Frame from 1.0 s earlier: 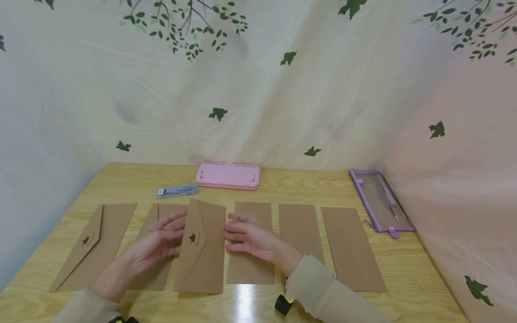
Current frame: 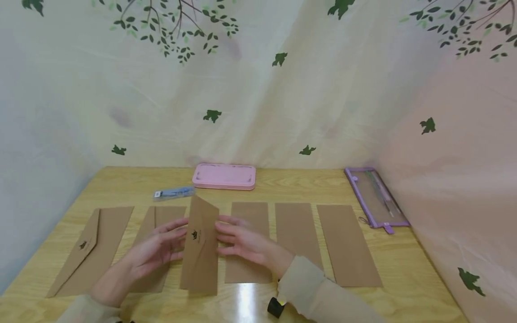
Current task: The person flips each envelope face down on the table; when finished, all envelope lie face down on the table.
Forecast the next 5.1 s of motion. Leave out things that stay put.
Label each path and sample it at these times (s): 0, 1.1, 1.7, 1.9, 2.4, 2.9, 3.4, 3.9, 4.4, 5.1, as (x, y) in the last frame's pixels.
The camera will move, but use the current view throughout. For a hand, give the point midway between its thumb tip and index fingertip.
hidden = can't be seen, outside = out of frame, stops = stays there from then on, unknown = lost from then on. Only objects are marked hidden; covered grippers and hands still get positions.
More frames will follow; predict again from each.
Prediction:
left hand: (189, 226) (203, 229) (202, 231) (203, 232) (194, 226) (186, 221) (182, 220) (180, 218) (181, 220) (146, 210)
right hand: (218, 221) (211, 223) (210, 225) (210, 224) (210, 223) (217, 224) (221, 226) (220, 229) (221, 227) (205, 216)

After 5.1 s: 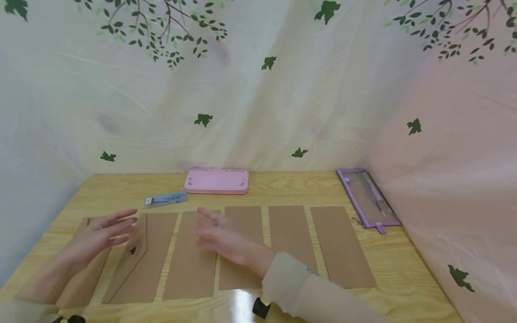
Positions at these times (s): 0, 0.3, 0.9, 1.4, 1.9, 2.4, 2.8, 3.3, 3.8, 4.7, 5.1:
brown paper envelope: (145, 256) (145, 256) (143, 256) (143, 255) (142, 254) (141, 255) (139, 254) (139, 253) (140, 253) (137, 249) (137, 245)
left hand: (136, 217) (126, 221) (127, 231) (129, 231) (129, 232) (129, 232) (128, 231) (127, 232) (130, 233) (119, 227) (121, 224)
right hand: (197, 221) (175, 235) (165, 237) (156, 247) (151, 243) (156, 243) (157, 242) (159, 242) (158, 244) (154, 243) (156, 239)

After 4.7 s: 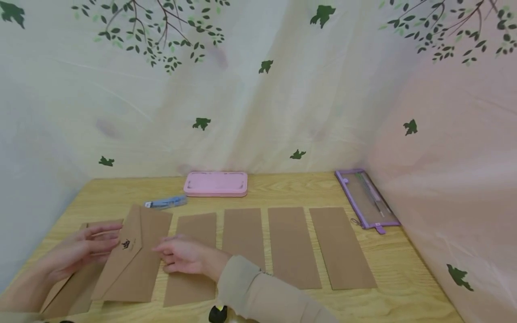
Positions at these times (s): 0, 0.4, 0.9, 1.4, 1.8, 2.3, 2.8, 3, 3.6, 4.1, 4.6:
brown paper envelope: (137, 254) (137, 251) (142, 247) (147, 247) (150, 247) (154, 247) (156, 248) (156, 248) (151, 251) (146, 255) (145, 255)
left hand: (118, 232) (120, 230) (129, 230) (139, 236) (142, 237) (145, 240) (147, 242) (146, 241) (137, 240) (126, 244) (122, 244)
right hand: (154, 248) (156, 243) (154, 242) (148, 244) (146, 242) (151, 242) (156, 239) (156, 239) (158, 239) (161, 235) (162, 235)

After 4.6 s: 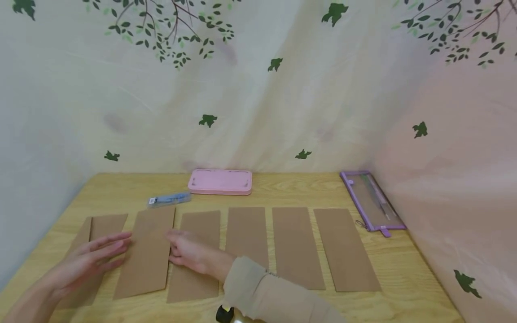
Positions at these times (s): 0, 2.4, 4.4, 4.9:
left hand: (126, 240) (81, 238) unknown
right hand: (166, 232) (120, 237) stops

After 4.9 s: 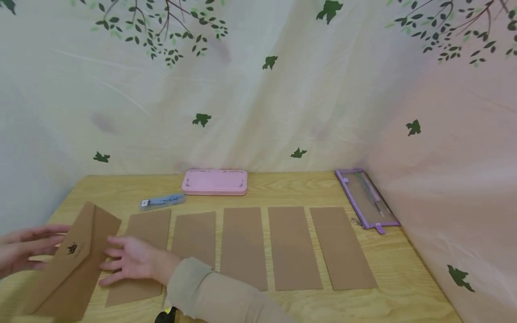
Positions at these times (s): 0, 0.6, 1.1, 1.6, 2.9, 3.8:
brown paper envelope: (78, 260) (88, 261) (93, 261) (92, 264) (80, 269) (80, 269)
right hand: (108, 239) (92, 244) (96, 246) (106, 245) (107, 249) unknown

